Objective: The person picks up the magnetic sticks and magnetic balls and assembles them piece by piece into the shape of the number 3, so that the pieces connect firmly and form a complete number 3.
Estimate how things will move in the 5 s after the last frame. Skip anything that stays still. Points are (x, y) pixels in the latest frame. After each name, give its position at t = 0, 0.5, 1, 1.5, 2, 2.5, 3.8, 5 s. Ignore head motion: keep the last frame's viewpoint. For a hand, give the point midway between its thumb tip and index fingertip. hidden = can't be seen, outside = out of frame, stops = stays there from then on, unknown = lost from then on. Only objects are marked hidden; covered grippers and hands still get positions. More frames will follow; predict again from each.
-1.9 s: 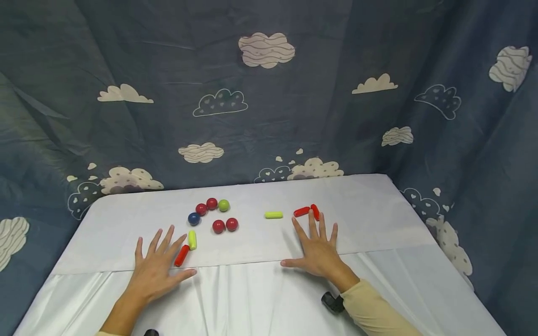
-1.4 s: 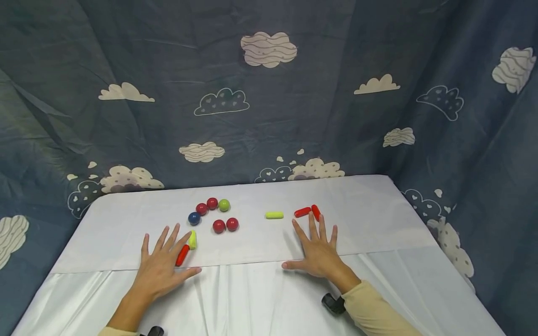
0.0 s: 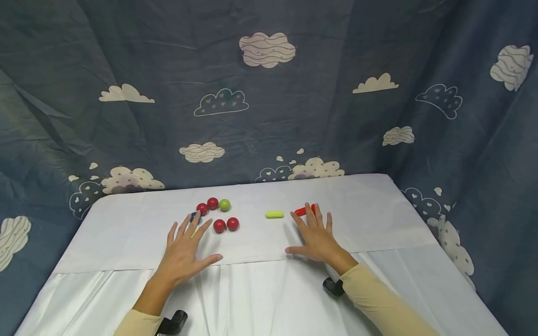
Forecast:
yellow magnetic stick: (275, 215) (275, 215) (275, 215) (275, 215) (274, 218) (277, 231) (261, 283) (255, 292)
left hand: (224, 238) (260, 223) (273, 214) (277, 218) (277, 224) (273, 235) (265, 285) (261, 291)
right hand: (297, 231) (290, 216) (285, 214) (285, 215) (283, 218) (286, 232) (271, 283) (270, 290)

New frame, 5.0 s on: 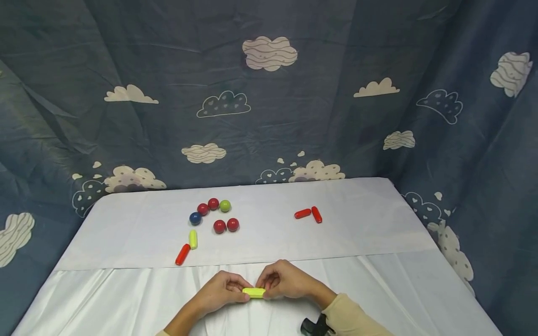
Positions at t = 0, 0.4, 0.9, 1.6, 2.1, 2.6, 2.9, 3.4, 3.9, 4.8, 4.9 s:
red magnetic ball: (233, 225) (233, 225) (233, 225) (233, 225) (234, 225) (247, 228) (256, 237) (271, 263) (279, 283) (273, 287) (273, 287)
right hand: (269, 291) (268, 274) (252, 229) (241, 223) (240, 227) (252, 228) (262, 238) (277, 263) (286, 284) (279, 288) (280, 288)

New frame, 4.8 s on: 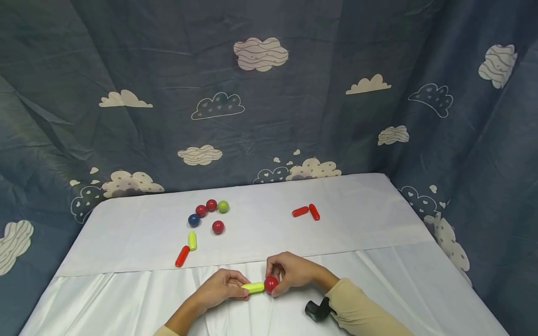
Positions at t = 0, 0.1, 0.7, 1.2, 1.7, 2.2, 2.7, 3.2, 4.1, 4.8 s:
red magnetic ball: (218, 227) (218, 227) (218, 227) (218, 227) (218, 227) (218, 229) (224, 232) (225, 249) (227, 284) (233, 290)
left hand: (259, 287) (259, 288) (251, 278) (232, 229) (231, 224) (231, 227) (237, 230) (239, 245) (240, 281) (245, 286)

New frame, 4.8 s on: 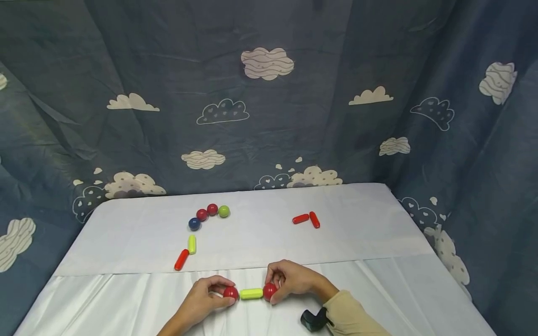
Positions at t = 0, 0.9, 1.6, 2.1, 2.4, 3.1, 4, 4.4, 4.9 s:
red magnetic stick: (314, 219) (314, 219) (314, 219) (314, 219) (314, 219) (314, 219) (323, 227) (308, 243) (278, 263)
left hand: (243, 291) (246, 293) (258, 295) stops
right hand: (278, 291) (277, 291) (277, 291) (277, 292) (283, 270) (319, 213) (326, 221) (310, 236) (282, 255)

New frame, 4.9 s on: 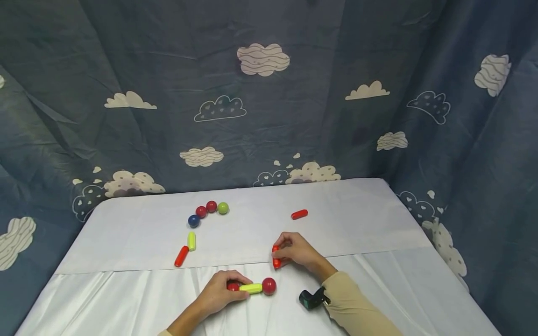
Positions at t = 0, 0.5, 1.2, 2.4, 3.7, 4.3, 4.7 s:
red magnetic stick: (277, 258) (271, 263) (269, 265) stops
green magnetic ball: (223, 208) (223, 208) (223, 208) (223, 208) (223, 208) (230, 210) (233, 211)
right hand: (281, 250) (274, 256) (272, 259) (273, 252) (233, 208) (237, 215) (240, 213)

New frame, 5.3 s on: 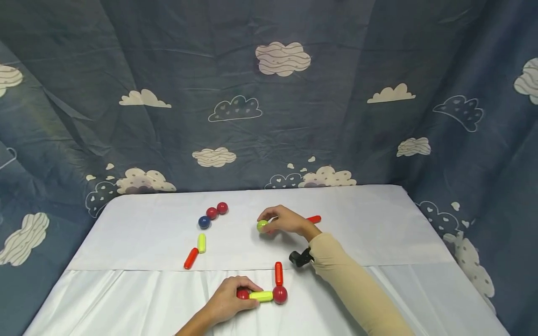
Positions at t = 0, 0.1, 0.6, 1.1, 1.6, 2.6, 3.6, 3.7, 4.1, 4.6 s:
green magnetic ball: (262, 226) (265, 228) (275, 243) (281, 248) (278, 253) stops
right hand: (267, 225) (270, 228) (281, 241) (285, 246) (283, 250) (284, 255) (310, 228) (316, 223) (320, 217) (316, 223)

